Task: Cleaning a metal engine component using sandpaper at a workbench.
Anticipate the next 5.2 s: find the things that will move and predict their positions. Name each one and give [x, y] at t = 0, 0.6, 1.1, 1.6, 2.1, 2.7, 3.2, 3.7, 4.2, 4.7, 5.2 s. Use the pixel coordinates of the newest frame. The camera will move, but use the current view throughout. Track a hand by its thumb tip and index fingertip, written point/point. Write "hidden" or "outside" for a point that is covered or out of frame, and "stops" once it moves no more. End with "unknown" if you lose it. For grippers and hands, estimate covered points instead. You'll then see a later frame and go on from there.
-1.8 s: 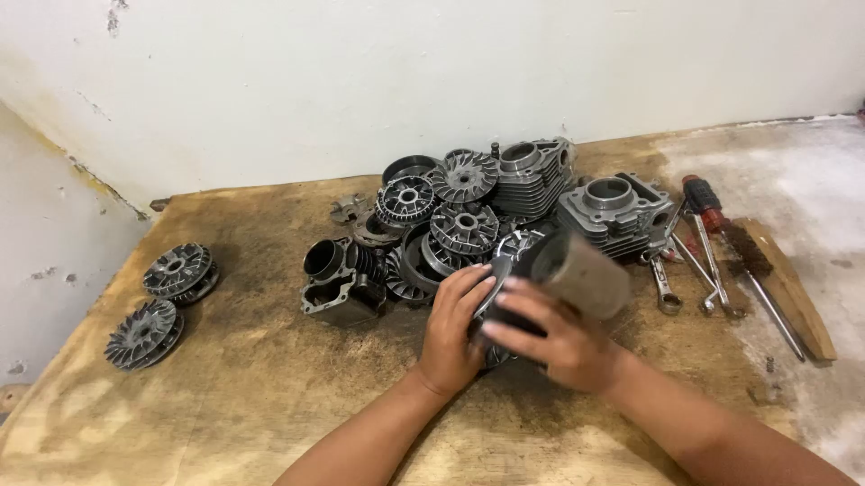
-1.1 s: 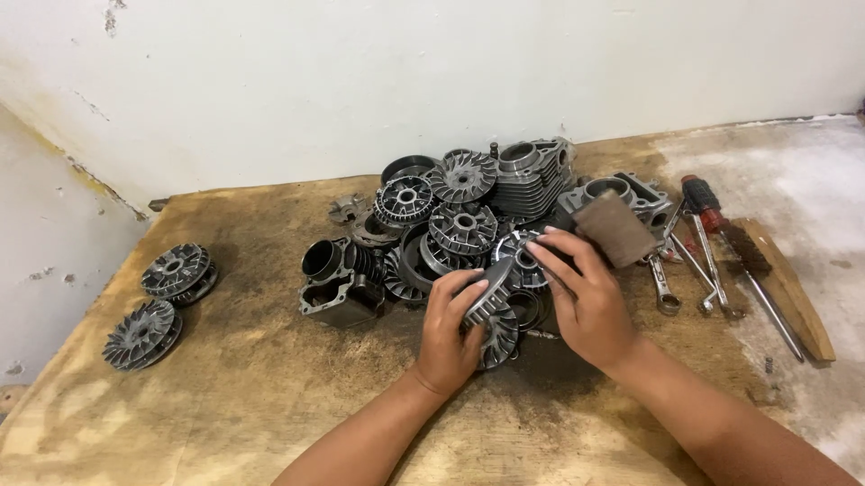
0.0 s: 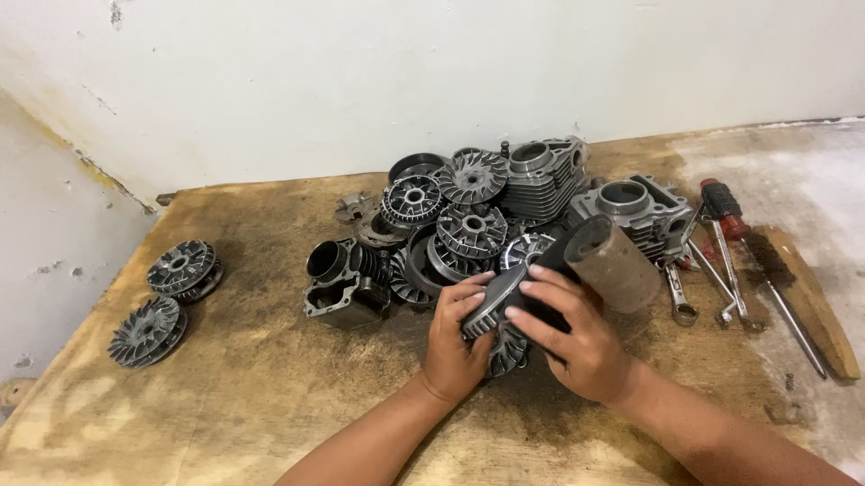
curled sandpaper sheet: [592, 270] [595, 282] [590, 295] [590, 297] [586, 296] [584, 296] [580, 301] [579, 298] [590, 277] [579, 286] [586, 280]
left hand: [490, 326]/[482, 297] [503, 329]/[501, 287] [494, 329]/[504, 291] [498, 325]/[504, 290] [493, 329]/[503, 289] [492, 327]/[503, 288] [501, 326]/[503, 289] [493, 328]/[502, 289] [498, 327]/[504, 289] [503, 324]/[504, 294] [498, 323]/[499, 289]
right hand: [532, 330]/[509, 314] [521, 336]/[501, 328] [524, 351]/[501, 337] [519, 352]/[499, 336] [521, 348]/[497, 337] [519, 347]/[496, 336] [516, 360]/[493, 348] [521, 355]/[495, 344] [523, 330]/[505, 323] [514, 343]/[496, 343] [529, 318]/[510, 316]

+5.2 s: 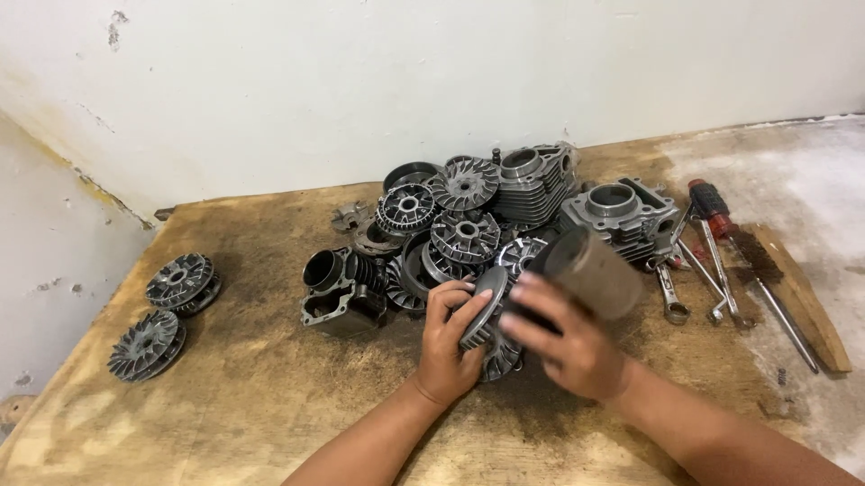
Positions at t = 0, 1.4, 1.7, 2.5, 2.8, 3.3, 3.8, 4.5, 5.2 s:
curled sandpaper sheet: [574, 279] [565, 295] [566, 287] [561, 297] [576, 286] [598, 261] [577, 302] [573, 296] [564, 300]
right hand: [521, 318]/[501, 317] [506, 359]/[488, 357] [507, 349]/[490, 348] [501, 346]/[482, 352] [506, 338]/[491, 331] [538, 309]/[521, 293] [505, 356]/[488, 355] [506, 338]/[486, 346] [510, 362]/[488, 354]

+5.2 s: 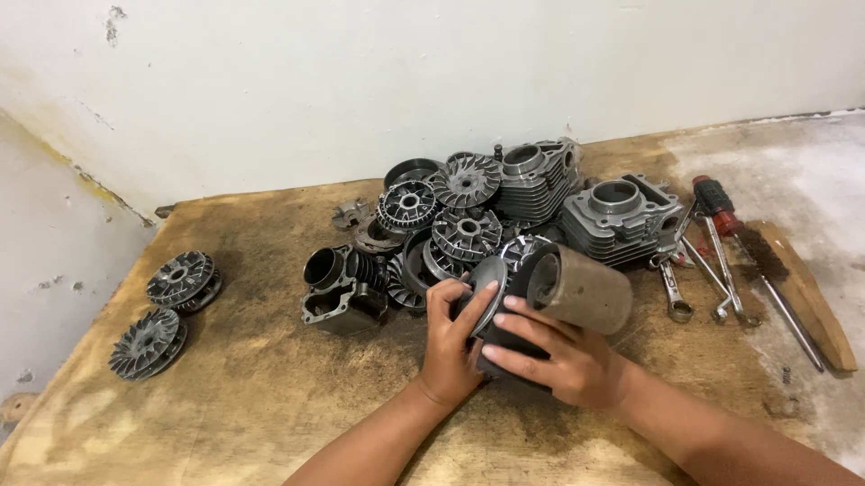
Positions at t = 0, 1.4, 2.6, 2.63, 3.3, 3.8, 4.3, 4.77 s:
finned metal pulley disc: [487, 297] [490, 302] [496, 315] [498, 315] [508, 327] [502, 324] [491, 306] [493, 308]
curled sandpaper sheet: [565, 297] [583, 277] [614, 250] [615, 251] [595, 279] [620, 275] [607, 265] [578, 303]
left hand: [492, 325]/[497, 285] [487, 323]/[502, 296] [499, 334]/[498, 299] [499, 336]/[497, 298] [514, 345]/[506, 304] [513, 341]/[510, 292] [496, 330]/[494, 283] [503, 334]/[494, 289]
right hand: [510, 361]/[488, 352] [517, 332]/[501, 331] [550, 298]/[538, 279] [548, 298]/[538, 278] [526, 332]/[534, 276] [519, 325]/[519, 301] [527, 303]/[513, 293] [512, 353]/[490, 352]

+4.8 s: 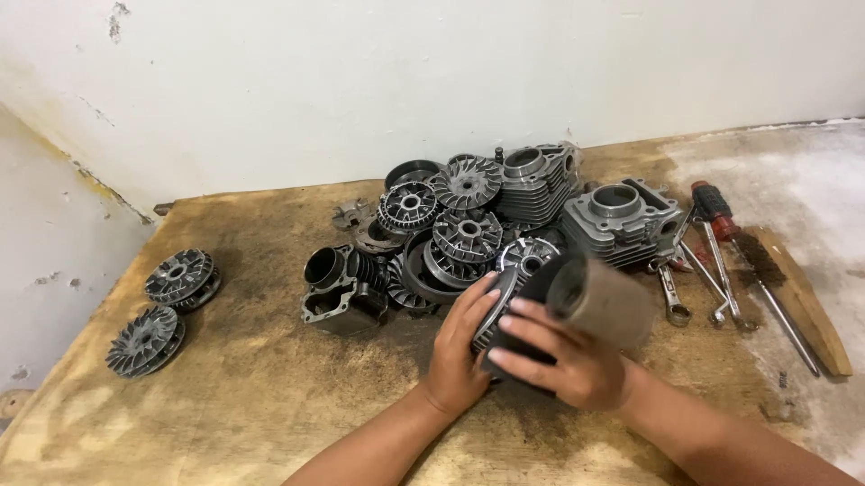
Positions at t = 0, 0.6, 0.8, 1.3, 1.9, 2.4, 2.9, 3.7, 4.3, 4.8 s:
curled sandpaper sheet: [581, 305] [591, 287] [570, 306] [588, 269] [581, 288] [582, 290] [596, 277] [580, 295] [562, 292] [568, 287]
left hand: [506, 335]/[498, 291] [499, 331]/[501, 288] [507, 325]/[497, 286] [501, 324]/[501, 291] [501, 335]/[502, 297] [499, 326]/[501, 295] [499, 328]/[507, 295] [489, 331]/[502, 289] [495, 322]/[498, 288] [500, 335]/[504, 294]
right hand: [514, 354]/[493, 353] [514, 335]/[496, 332] [503, 350]/[481, 355] [533, 312]/[515, 306] [528, 361]/[511, 352] [516, 347]/[505, 343] [535, 312]/[521, 305] [514, 331]/[490, 329] [508, 333]/[484, 333] [512, 330]/[497, 329]

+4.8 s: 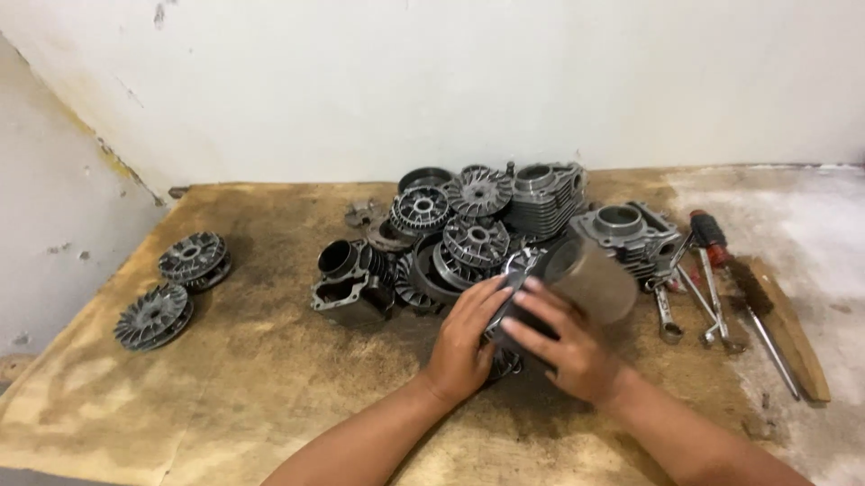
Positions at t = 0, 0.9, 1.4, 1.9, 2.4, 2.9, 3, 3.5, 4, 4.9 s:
curled sandpaper sheet: [570, 286] [575, 285] [606, 261] [576, 270] [590, 278] [596, 272] [598, 275] [589, 272] [578, 287] [571, 298]
left hand: [503, 327]/[511, 287] [499, 319]/[508, 286] [497, 314]/[504, 282] [501, 314]/[483, 283] [511, 326]/[501, 287] [518, 339]/[514, 289] [514, 336]/[515, 286] [504, 326]/[511, 284] [499, 329]/[505, 283] [493, 327]/[501, 278]
right hand: [514, 324]/[502, 319] [527, 322]/[505, 311] [551, 295]/[539, 276] [526, 309]/[533, 263] [524, 322]/[543, 262] [518, 325]/[514, 296] [517, 324]/[511, 300] [527, 305]/[512, 298] [512, 318]/[497, 319] [514, 337]/[493, 329]

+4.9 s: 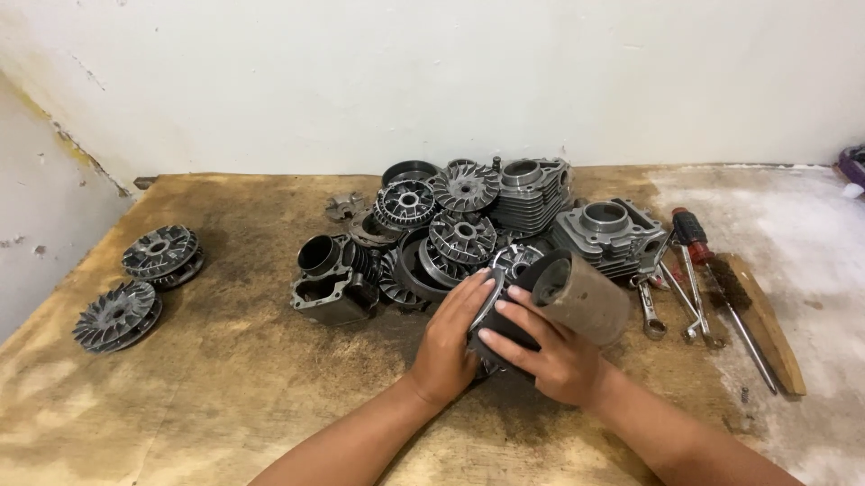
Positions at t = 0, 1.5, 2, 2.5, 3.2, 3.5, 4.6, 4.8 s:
curled sandpaper sheet: [565, 301] [571, 293] [575, 291] [587, 266] [574, 292] [568, 299] [566, 319] [587, 295]
right hand: [505, 342]/[484, 334] [503, 320]/[487, 319] [508, 323]/[493, 319] [528, 320]/[517, 299] [509, 345]/[496, 335] [506, 339]/[488, 337] [501, 333]/[480, 330] [508, 330]/[496, 319]

